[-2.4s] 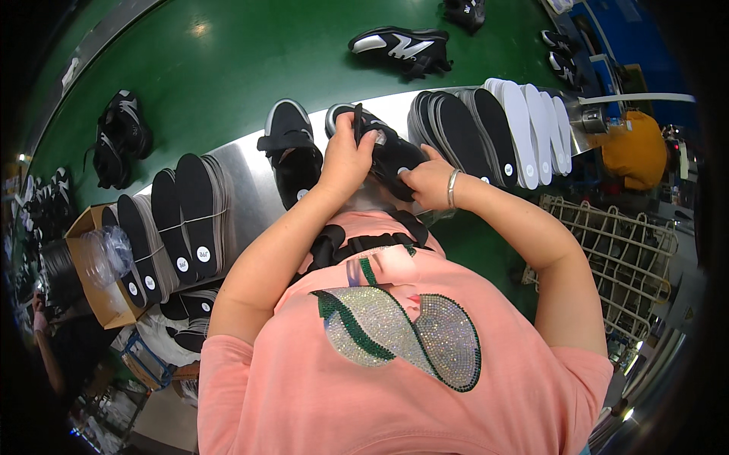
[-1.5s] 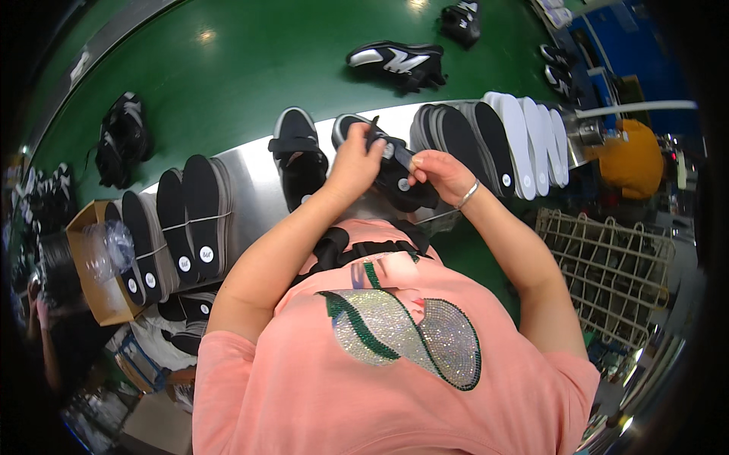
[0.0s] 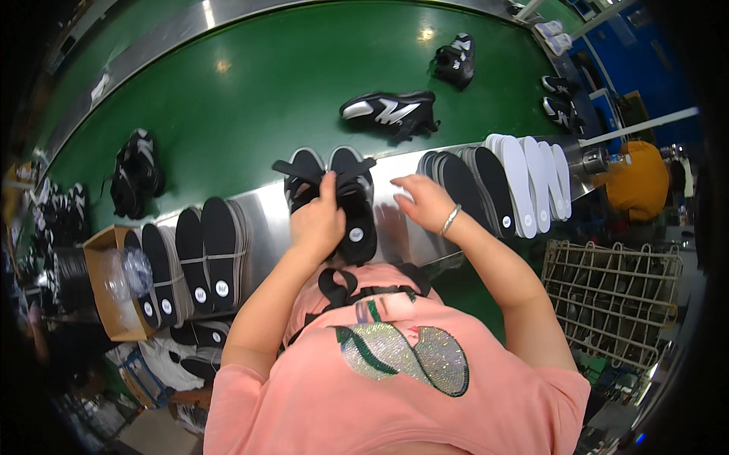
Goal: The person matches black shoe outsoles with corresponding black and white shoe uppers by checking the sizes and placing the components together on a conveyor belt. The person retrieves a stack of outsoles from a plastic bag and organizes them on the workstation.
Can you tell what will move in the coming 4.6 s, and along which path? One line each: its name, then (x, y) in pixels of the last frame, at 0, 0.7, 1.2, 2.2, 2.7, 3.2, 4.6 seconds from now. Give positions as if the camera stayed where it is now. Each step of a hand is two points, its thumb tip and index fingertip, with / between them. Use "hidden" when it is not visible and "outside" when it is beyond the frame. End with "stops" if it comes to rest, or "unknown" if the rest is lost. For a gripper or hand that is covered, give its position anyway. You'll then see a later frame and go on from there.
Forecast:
black sneaker with strap: (304, 182) (240, 140) stops
black sneaker with strap: (353, 202) (275, 128) stops
black sneaker with strap: (391, 114) (382, 89) (382, 103) (357, 167) (357, 195) (350, 189) (355, 198)
black sneaker with strap: (454, 61) (454, 61) (453, 60) (383, 138) (390, 171) stops
black insole with size sticker: (461, 188) (461, 188) (461, 188) (461, 188) (461, 188) (457, 187) (369, 220)
left hand: (339, 209)/(325, 170) (327, 183)/(322, 161) (340, 208)/(339, 193) (342, 180)/(320, 157) (324, 188)/(318, 209) (375, 222)/(370, 195) (355, 170)/(350, 174)
right hand: (399, 197)/(394, 181) (407, 102)/(407, 98) (448, 95)/(440, 80) (384, 200)/(388, 182) (391, 244)/(392, 236) (443, 207)/(454, 192) (384, 243)/(391, 226)

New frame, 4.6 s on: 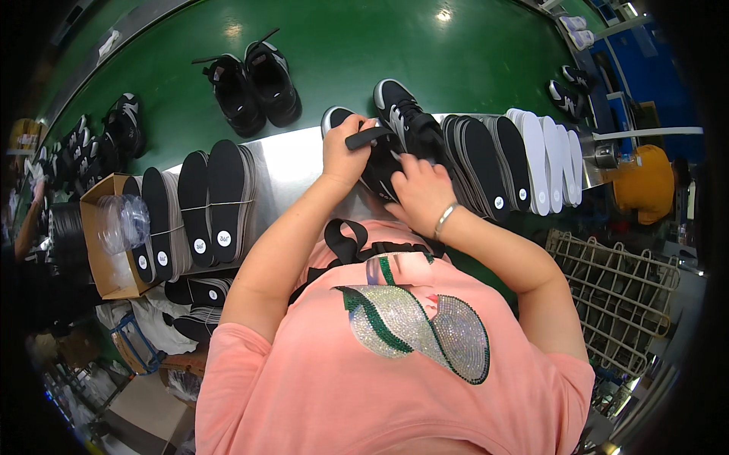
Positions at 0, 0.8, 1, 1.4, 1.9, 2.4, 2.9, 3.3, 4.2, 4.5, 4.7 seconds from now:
black sneaker with strap: (369, 154) (367, 157) (365, 158) (368, 161) (369, 163) (328, 157) stops
black sneaker with strap: (411, 123) (411, 123) (411, 123) (411, 123) (411, 123) (411, 123) (406, 129) (396, 140) (400, 148) stops
black insole with size sticker: (385, 173) hidden hidden hidden hidden (300, 189) stops
left hand: (373, 122)/(367, 127) (366, 122)/(360, 128) (366, 122)/(361, 128) (367, 124)/(360, 127) (369, 129)/(365, 133) (316, 109)/(318, 105) (109, 206)/(103, 201) (329, 198)/(321, 180) (395, 171)/(394, 133) (393, 157)/(412, 125) (399, 156)/(402, 132)
right hand: (397, 200)/(405, 183) (388, 188)/(384, 182) (389, 186)/(384, 179) (401, 200)/(398, 197) (374, 153)/(372, 161) (403, 172)/(404, 177) (429, 178)/(436, 161) (409, 195)/(416, 184) (426, 154)/(422, 154) (438, 142)/(438, 157) (458, 142)/(454, 153)

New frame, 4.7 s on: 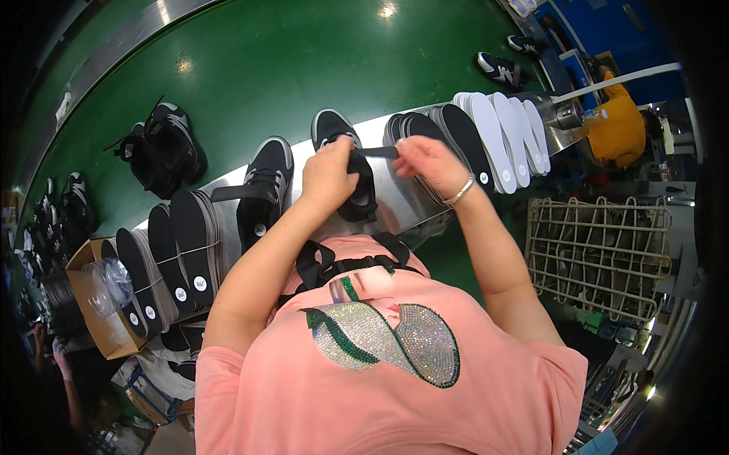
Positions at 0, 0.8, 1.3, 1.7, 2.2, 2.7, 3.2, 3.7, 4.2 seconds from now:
black sneaker with strap: (346, 164) (353, 171) (353, 169) (354, 170) (359, 170) (360, 172) (356, 174) stops
black insole with size sticker: (424, 131) (430, 199) (370, 182) hidden hidden hidden hidden hidden (366, 200)
left hand: (349, 169)/(346, 145) (356, 145)/(344, 140) (354, 147)/(341, 143) (354, 148)/(341, 142) (356, 148)/(344, 146) (354, 149)/(343, 146) (351, 152)/(340, 150) (354, 154)/(348, 151) (357, 172)/(351, 160)
right hand: (402, 144)/(402, 155) (432, 186)/(434, 199) (386, 201)/(390, 183) (377, 192)/(377, 188) (383, 195)/(380, 192) (389, 205)/(392, 198) (392, 222)/(389, 211) (362, 166)/(362, 176) (404, 164)/(399, 170)

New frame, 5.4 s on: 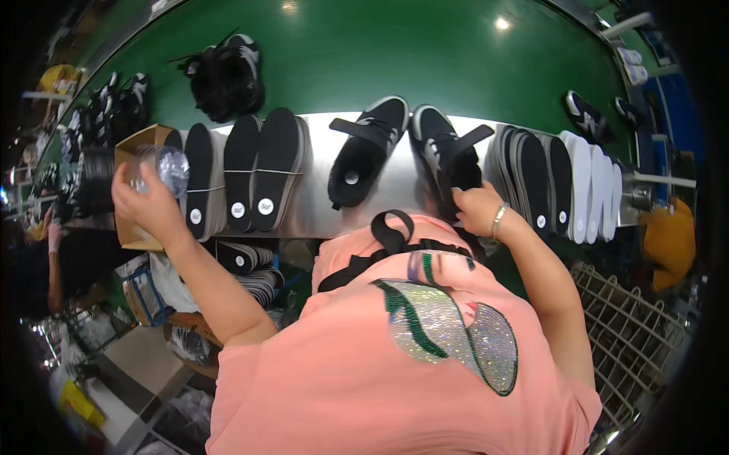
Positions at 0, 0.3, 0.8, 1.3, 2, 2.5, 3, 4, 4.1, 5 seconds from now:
black sneaker with strap: (367, 150) (367, 150) (395, 151) (394, 149) (394, 154) (401, 161) (409, 131) stops
black insole with size sticker: (354, 172) (354, 172) (401, 185) hidden hidden (408, 186) hidden hidden hidden hidden
black insole with size sticker: hidden hidden hidden (459, 187) (459, 187) hidden hidden (431, 187) (431, 189) hidden
left hand: (150, 158)/(133, 161) (353, 159)/(337, 133) (408, 157)/(406, 144) (407, 139)/(402, 133) (397, 134)/(393, 130) (404, 154)/(401, 134) (470, 155)/(467, 138) (422, 171)/(422, 134) (423, 173)/(422, 137) (429, 165)/(416, 137)
right hand: (472, 223)/(468, 204) (465, 212)/(460, 200) (426, 208)/(420, 196) (407, 202)/(405, 198) (403, 219)/(405, 210) (426, 215)/(429, 204) (452, 224)/(452, 212) (624, 147)/(629, 144) (628, 154)/(634, 151) (434, 230)/(435, 214)

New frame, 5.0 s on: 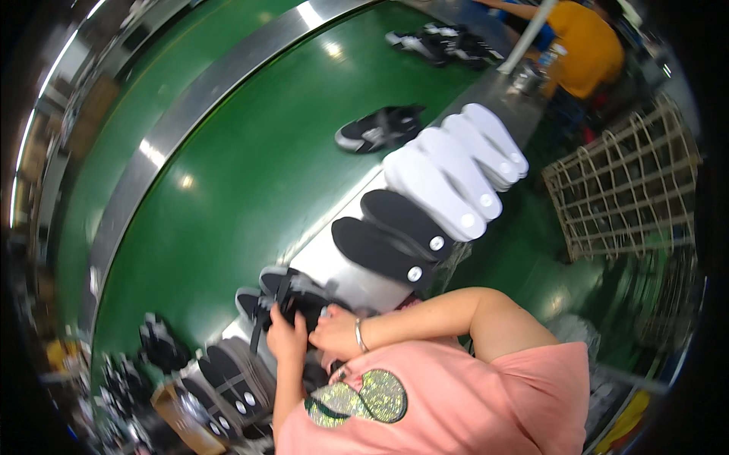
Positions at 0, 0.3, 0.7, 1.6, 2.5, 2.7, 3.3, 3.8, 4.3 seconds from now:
black sneaker with strap: (259, 309) (260, 318) (272, 316) (256, 326) (271, 330) stops
black sneaker with strap: (298, 296) (294, 298) (308, 293) (289, 305) (281, 323) stops
tied bundle of black insoles: (221, 384) (221, 384) (221, 384) (221, 384) (239, 370) (237, 376) (305, 354) (236, 379) (233, 372)
tied bundle of black insoles: (244, 377) (244, 377) (244, 377) (244, 377) (235, 360) (228, 368) (353, 377) (328, 402) (247, 362)
left hand: (298, 313)/(275, 304) (302, 321)/(280, 306) (323, 343)/(312, 331) (284, 337)/(261, 329) (261, 379)/(256, 377) (253, 384)/(258, 372) (272, 385)/(264, 379) (254, 392)/(245, 377) (249, 379)/(245, 372)
right hand: (329, 356)/(325, 343) (329, 344)/(327, 331) (346, 328)/(344, 320) (320, 358)/(302, 340) (263, 372)/(270, 359) (257, 377)/(258, 362) (354, 382)/(345, 355) (379, 420)/(361, 396) (269, 385)/(281, 370)

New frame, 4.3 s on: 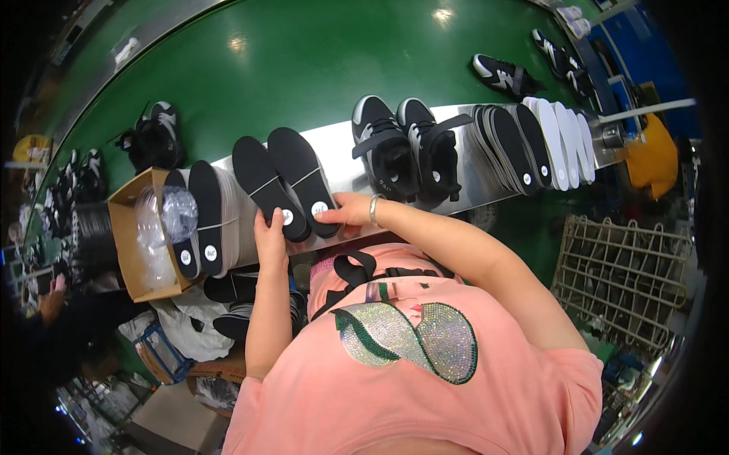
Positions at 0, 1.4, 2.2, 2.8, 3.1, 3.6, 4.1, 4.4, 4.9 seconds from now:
black sneaker with strap: (385, 148) (283, 66) (259, 79) stops
black sneaker with strap: (431, 150) (322, 67) (297, 62) stops
black sneaker with strap: (505, 76) (505, 76) (533, 69) (470, 34) (382, 81) (396, 140) (395, 151) stops
black sneaker with strap: (550, 53) (550, 53) (548, 57) (463, 5) (441, 78) (436, 122) stops
tied bundle of black insoles: (268, 188) (264, 166) stops
black insole with size sticker: (511, 149) (511, 149) (511, 149) (511, 149) (511, 149) (506, 143) (506, 142) (444, 171) hidden
left hand: (277, 209)/(272, 201) (311, 75)/(292, 50) (402, 157)/(382, 129) (402, 144)/(374, 120) (401, 113)/(365, 90) (402, 151)/(400, 130) (400, 132)/(395, 131) (390, 137)/(393, 129) (400, 143)/(401, 142)
right hand: (317, 220)/(326, 215) (508, 94)/(507, 88) (550, 79)/(555, 72) (497, 48)/(497, 52) (420, 110)/(423, 111) (473, 150)/(480, 141) (488, 155)/(501, 142) (438, 177)/(439, 173) (418, 192)/(422, 187)

